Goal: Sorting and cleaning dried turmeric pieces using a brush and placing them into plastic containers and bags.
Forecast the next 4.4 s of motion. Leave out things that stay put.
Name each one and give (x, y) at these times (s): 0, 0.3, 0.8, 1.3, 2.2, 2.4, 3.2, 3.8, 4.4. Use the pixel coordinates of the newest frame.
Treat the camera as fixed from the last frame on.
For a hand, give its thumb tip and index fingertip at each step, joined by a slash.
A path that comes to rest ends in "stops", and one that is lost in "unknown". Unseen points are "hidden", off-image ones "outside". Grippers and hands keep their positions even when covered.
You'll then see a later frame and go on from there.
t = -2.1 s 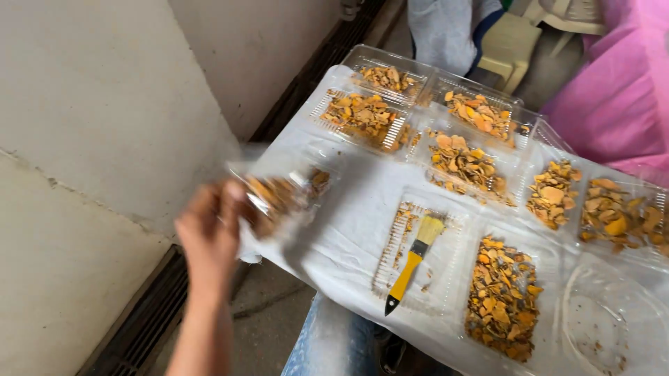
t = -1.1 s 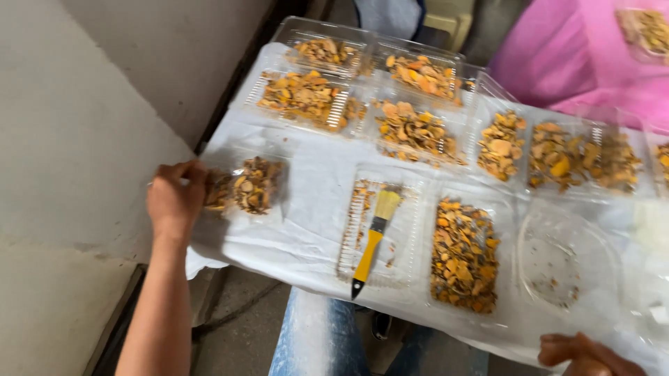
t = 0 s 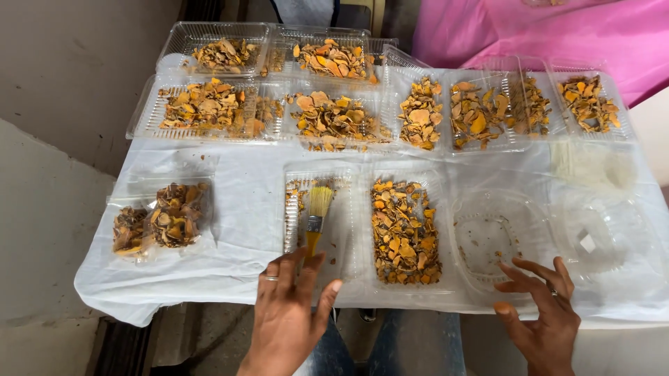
yellow-handled paintbrush: (314, 236) (308, 233) (291, 226) (298, 226) (292, 228) (292, 228) (292, 228) (296, 227) (298, 220)
empty clear plastic bag: (593, 164) (593, 164) (593, 164) (593, 164) (613, 157) outside (590, 215) stops
left hand: (335, 287)/(320, 254) (311, 273)/(309, 247) (280, 267)/(291, 240) (298, 256)/(294, 239) unknown
right hand: (496, 303)/(506, 271) (504, 314)/(519, 280) (454, 289)/(465, 267) (634, 261)/(636, 241) (666, 174)/(662, 174) outside (631, 244)/(620, 254) (525, 287)/(529, 274) (458, 280)/(449, 263)

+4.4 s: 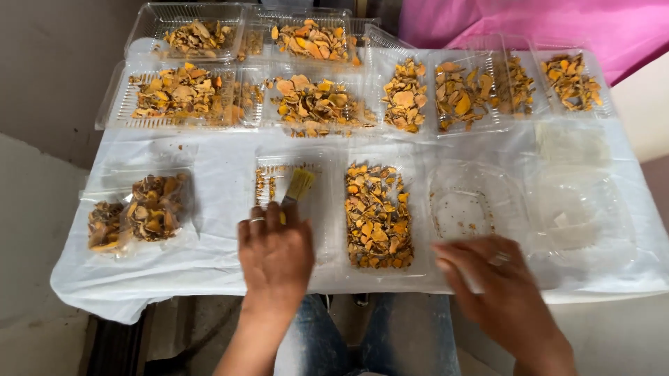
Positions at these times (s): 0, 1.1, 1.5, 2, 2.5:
yellow-handled paintbrush: (285, 210) (361, 246) (349, 244) (324, 240) (249, 282)
round orange turmeric slice: hidden (410, 202) (402, 204) (481, 204) (482, 228)
left hand: (303, 218)/(287, 209) (348, 271)/(356, 239) (342, 272)/(346, 237) (317, 263)/(320, 233) (260, 287)/(249, 280)
right hand: (445, 264)/(436, 248) (409, 219)/(410, 207) (408, 221)/(409, 206) (485, 217)/(496, 206) (476, 317)/(472, 335)

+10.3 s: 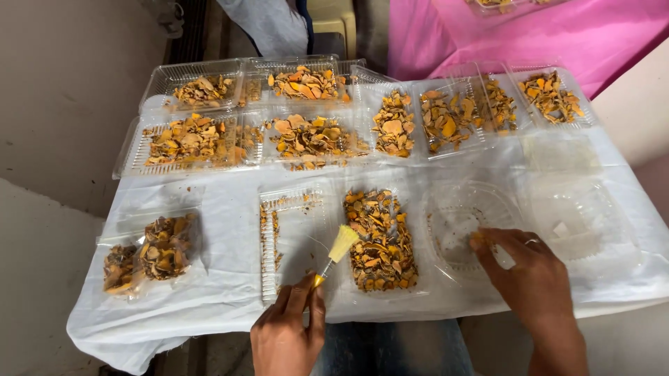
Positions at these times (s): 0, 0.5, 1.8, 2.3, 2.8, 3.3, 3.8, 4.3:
yellow-handled paintbrush: (319, 279) (304, 288) (333, 271) (317, 279) (354, 283) (319, 277) (313, 280) (346, 276)
dried turmeric slice: hidden hidden (431, 240) (482, 260) stops
dried turmeric slice: hidden hidden hidden hidden (413, 252) (479, 236) (477, 235) hidden
left hand: (317, 290)/(314, 270) (301, 301)/(297, 282) (329, 290)/(328, 269) (315, 290)/(311, 271) (345, 294)/(345, 275) (315, 286)/(312, 266) (308, 291)/(305, 272) (345, 292)/(339, 269)
right hand: (481, 242)/(479, 232) (403, 258)/(403, 257) (447, 261)/(446, 249) (394, 282)/(407, 269) (420, 255)/(417, 252) (490, 237)/(493, 235) (386, 242)/(390, 239) (400, 243)/(401, 241)

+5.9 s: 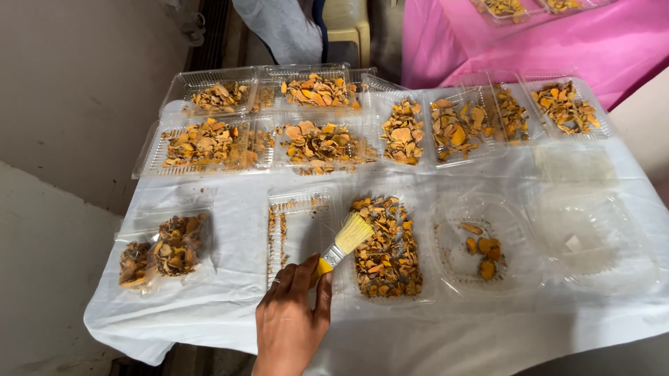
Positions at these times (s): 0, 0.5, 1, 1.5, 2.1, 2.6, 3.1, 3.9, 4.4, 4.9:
yellow-handled paintbrush: (324, 265) (318, 268) (326, 260) (314, 260) (335, 275) (358, 270) (325, 269) (328, 279) (355, 273) (349, 278)
dried turmeric slice: hidden hidden hidden hidden (400, 237) (415, 236) (480, 241) hidden hidden hidden
dried turmeric slice: hidden hidden hidden hidden hidden hidden hidden (390, 244) (408, 239) (412, 245)
left hand: (327, 278)/(316, 255) (321, 281)/(311, 257) (328, 272)/(318, 249) (317, 270)/(306, 248) (338, 286)/(327, 259) (359, 281)/(350, 256) (327, 280)/(318, 257) (329, 290)/(318, 265) (351, 288)/(345, 263) (349, 289)/(343, 263)

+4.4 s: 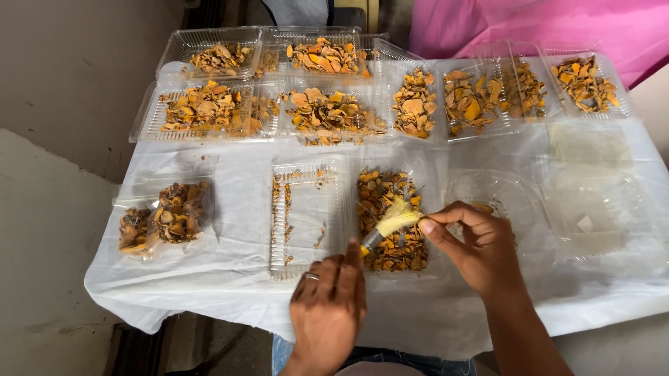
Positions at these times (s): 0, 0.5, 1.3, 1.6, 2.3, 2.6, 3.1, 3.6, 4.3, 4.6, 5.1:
yellow-handled paintbrush: (363, 251) (358, 256) (337, 255) (330, 267) (344, 263) (344, 258) (319, 255) (353, 272) (335, 260) (330, 266) (337, 270)
small orange turmeric piece: hidden hidden hidden hidden (414, 236) (432, 238) hidden hidden hidden hidden hidden
small round turmeric piece: hidden hidden hidden hidden hidden hidden hidden (398, 223) (478, 221) (467, 211) (467, 211)
left hand: (358, 265)/(353, 240) (357, 267)/(352, 240) (309, 291)/(338, 264) (313, 313)/(337, 278) (339, 288)/(340, 266) (342, 279)/(338, 260) (322, 285)/(314, 258) (348, 298)/(340, 276) (334, 284)/(328, 266) (329, 292)/(321, 273) (332, 299)/(326, 278)
right hand: (425, 226)/(427, 223) (434, 223)/(433, 223) (401, 249)/(395, 238) (398, 249)/(399, 248) (424, 245)/(419, 247) (444, 250)/(442, 248) (417, 239)/(423, 236) (405, 228)/(406, 222) (482, 240)/(479, 230) (378, 229)/(386, 220) (403, 230)/(400, 219)

